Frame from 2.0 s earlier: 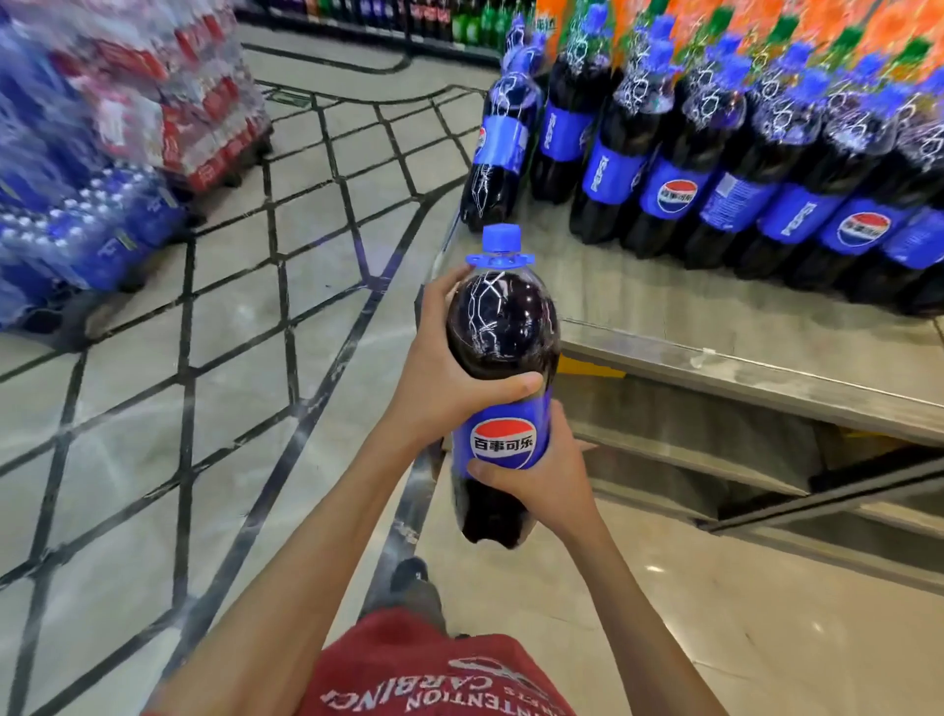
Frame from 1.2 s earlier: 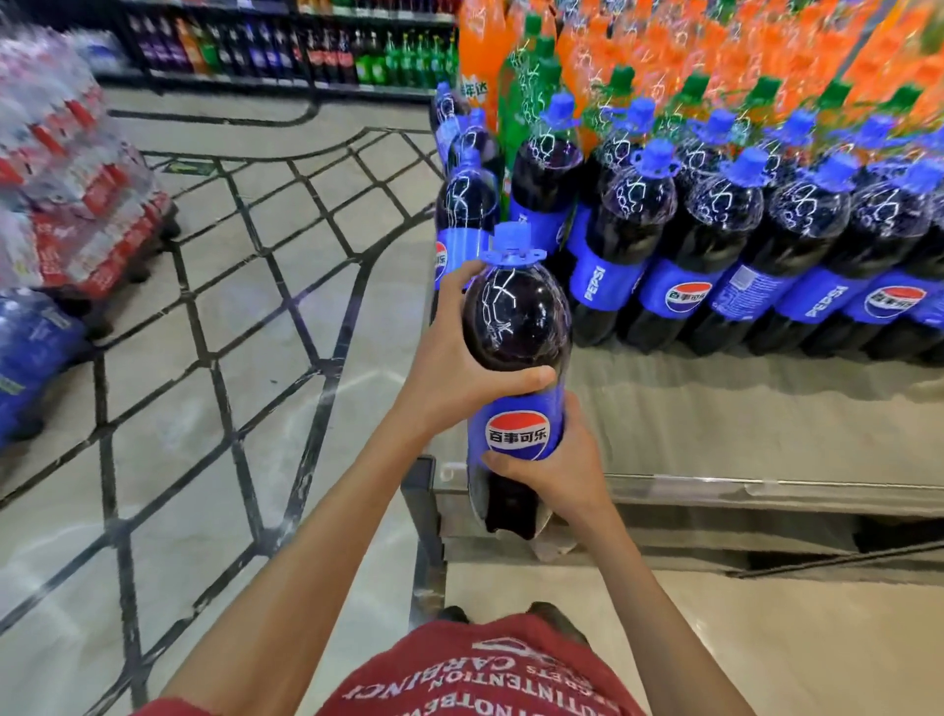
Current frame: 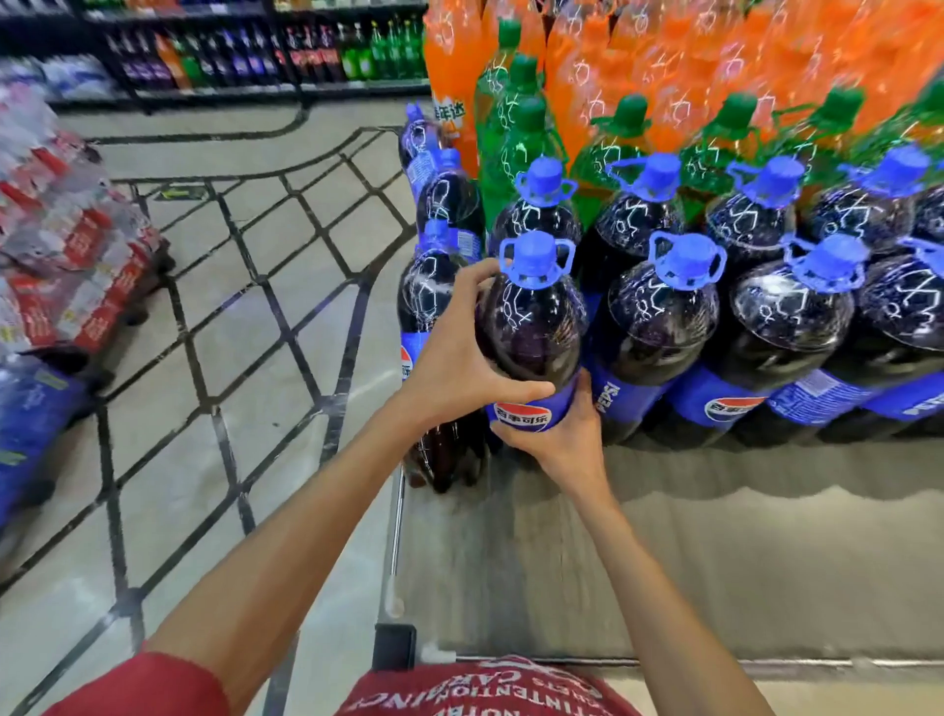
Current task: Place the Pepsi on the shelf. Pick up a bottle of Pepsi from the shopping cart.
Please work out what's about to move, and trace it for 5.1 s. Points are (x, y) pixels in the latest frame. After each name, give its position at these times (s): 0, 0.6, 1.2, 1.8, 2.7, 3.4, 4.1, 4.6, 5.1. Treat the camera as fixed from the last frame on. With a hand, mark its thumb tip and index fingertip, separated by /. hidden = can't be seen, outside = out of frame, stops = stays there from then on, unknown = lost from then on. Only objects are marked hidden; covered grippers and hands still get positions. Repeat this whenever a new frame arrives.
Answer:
left hand: (540, 388)/(505, 271) (542, 384)/(514, 271) (546, 388)/(520, 271) (534, 385)/(515, 270) (489, 390)/(495, 348) (629, 611)/(668, 548) outside unknown
right hand: (491, 430)/(552, 369) (493, 407)/(566, 368) (495, 404)/(577, 377) (494, 403)/(579, 378) (517, 458)/(567, 408) outside/(789, 689) unknown

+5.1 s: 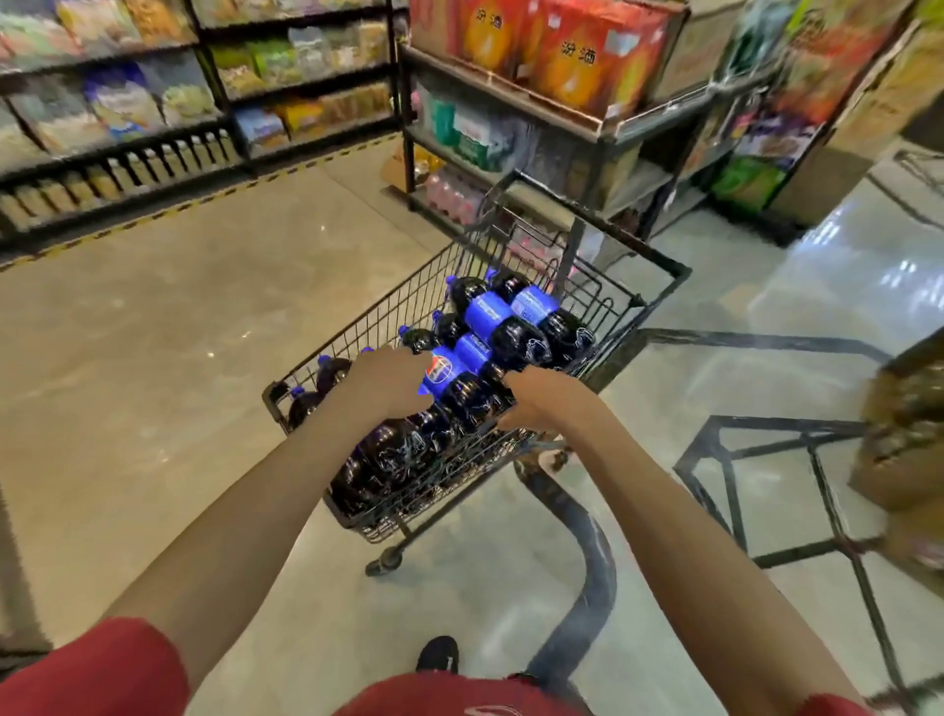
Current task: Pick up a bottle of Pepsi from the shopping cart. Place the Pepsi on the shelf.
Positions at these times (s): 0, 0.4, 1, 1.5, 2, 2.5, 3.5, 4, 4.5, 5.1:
large Pepsi bottle with blue cap: (496, 320) (496, 320) (496, 320) (496, 320) (493, 327) (491, 332) (488, 299) (511, 286) (474, 347) (316, 669)
left hand: (429, 395)/(423, 365) (487, 352)/(475, 332) (494, 315)/(476, 308) (477, 289)/(454, 300) (488, 279)/(448, 297) (480, 288)/(445, 300) (487, 256)/(436, 266) (533, 244)/(467, 244) (516, 295)/(454, 301) (366, 591)/outside
right hand: (501, 420)/(511, 388) (541, 373)/(545, 351) (544, 335)/(542, 322) (510, 331)/(515, 314) (495, 334)/(512, 312) (487, 327)/(499, 340) (512, 315)/(495, 304) (550, 319)/(513, 292) (532, 392)/(477, 356) (441, 672)/(335, 635)

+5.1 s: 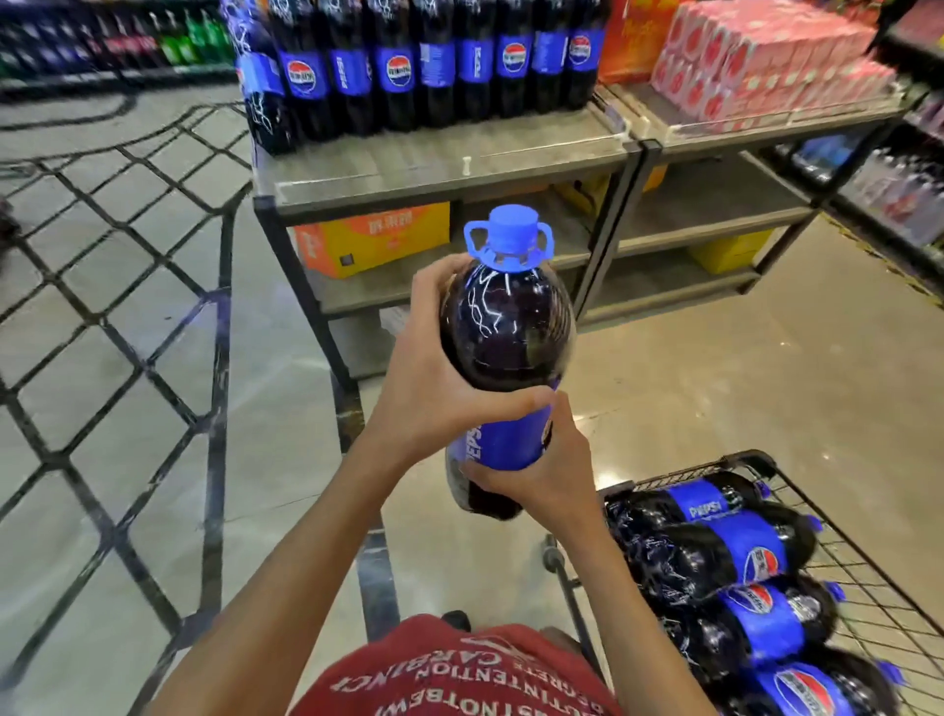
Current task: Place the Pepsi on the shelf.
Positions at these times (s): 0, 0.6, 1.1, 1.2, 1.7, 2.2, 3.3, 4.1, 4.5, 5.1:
large Pepsi bottle with blue cap: (504, 372) (460, 238) (474, 145) (478, 134) (517, 80) (565, 57) (598, 62) (599, 72) stops
left hand: (540, 397)/(478, 269) (484, 225)/(434, 135) (498, 117)/(454, 53) (502, 107)/(461, 44) (536, 44)/(506, 1) (588, 20)/outside (626, 30)/outside (630, 33)/outside (632, 30)/outside (600, 27)/(597, 8)
right hand: (460, 467)/(518, 398) (436, 299)/(472, 252) (459, 185)/(485, 149) (465, 172)/(491, 138) (505, 98)/(526, 87) (554, 70)/(573, 59) (593, 78)/(604, 54) (593, 81)/(603, 65) (595, 83)/(606, 63) (602, 88)/(614, 82)

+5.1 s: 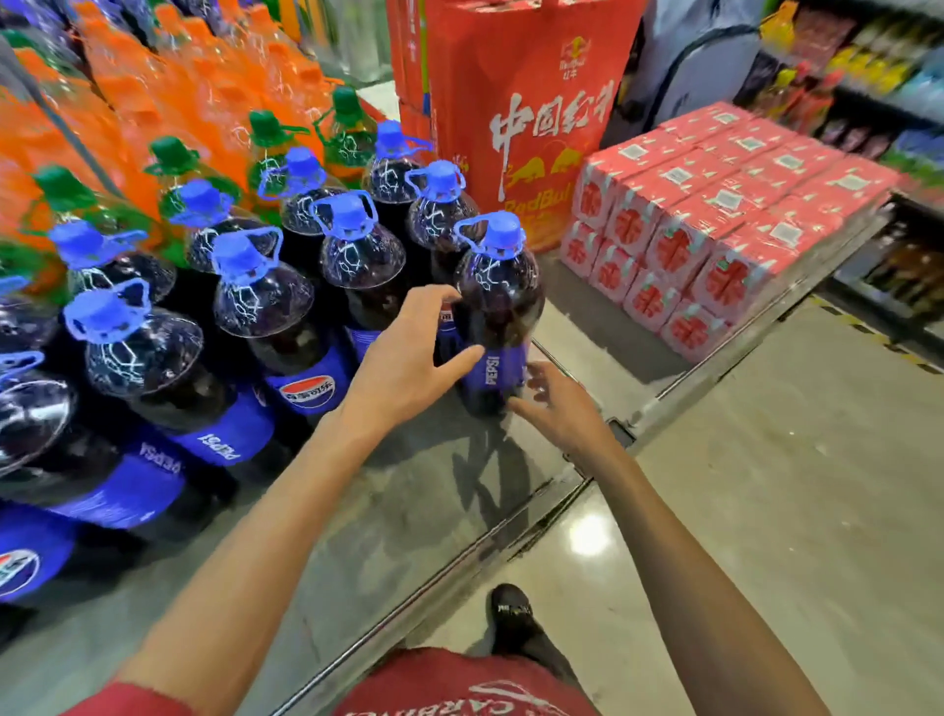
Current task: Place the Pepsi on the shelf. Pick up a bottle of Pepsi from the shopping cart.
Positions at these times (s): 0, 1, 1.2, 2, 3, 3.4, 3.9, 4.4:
left hand: (476, 349)/(457, 300) outside outside unknown
right hand: (506, 405)/(523, 368) outside outside unknown

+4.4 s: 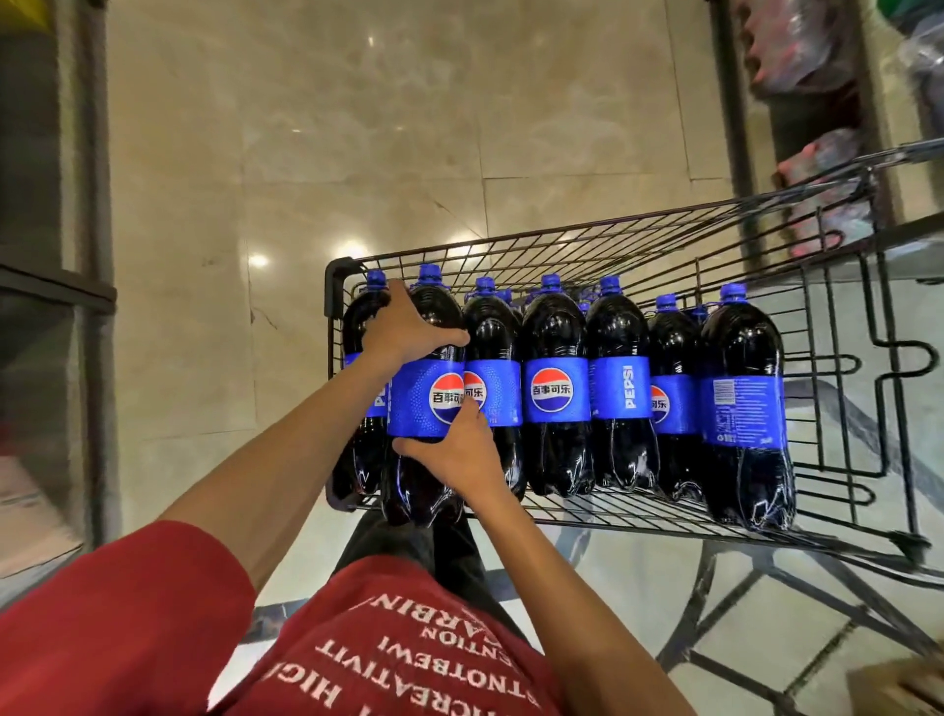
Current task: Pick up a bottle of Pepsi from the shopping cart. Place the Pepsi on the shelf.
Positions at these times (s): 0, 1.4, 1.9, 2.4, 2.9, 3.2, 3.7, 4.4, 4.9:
large Pepsi bottle with blue cap: (428, 399) (395, 464) (232, 634) outside outside outside outside hidden hidden
left hand: (468, 337)/(393, 283) (428, 465)/(313, 357) (238, 620)/outside outside unknown
right hand: (392, 443)/(459, 399) (404, 552)/(419, 462) (309, 692)/(305, 564) outside outside outside outside outside outside

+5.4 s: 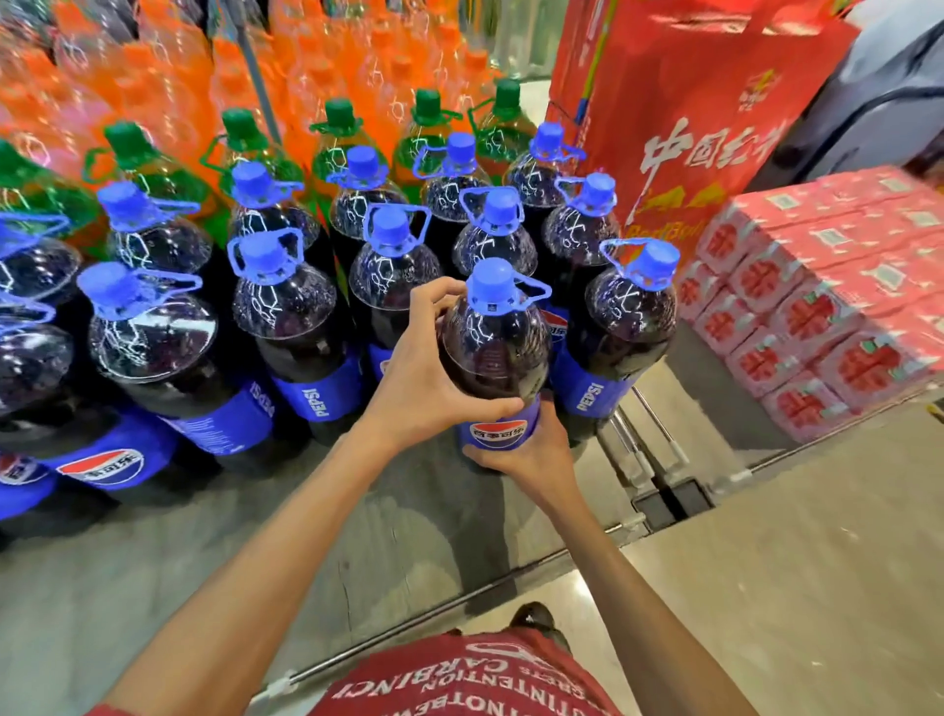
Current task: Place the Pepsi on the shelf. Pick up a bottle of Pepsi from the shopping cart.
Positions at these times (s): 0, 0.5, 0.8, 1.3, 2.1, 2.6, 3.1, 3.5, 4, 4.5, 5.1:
large Pepsi bottle with blue cap: (496, 369) (491, 370) (497, 374) (519, 364) (514, 356) (518, 352) (511, 351) (511, 351) (511, 351) hidden hidden
left hand: (514, 404)/(465, 293) (512, 399)/(463, 285) (517, 405)/(479, 292) (542, 402)/(508, 292) (543, 399)/(508, 294) (540, 402)/(496, 306) (529, 433)/(533, 386) (649, 597)/(666, 537) outside unknown
right hand: (467, 456)/(511, 401) (470, 440)/(523, 383) (465, 441)/(525, 399) (486, 436)/(553, 405) (490, 433)/(555, 406) (486, 438)/(551, 406) (529, 478)/(560, 441) (687, 699)/(737, 659) outside unknown

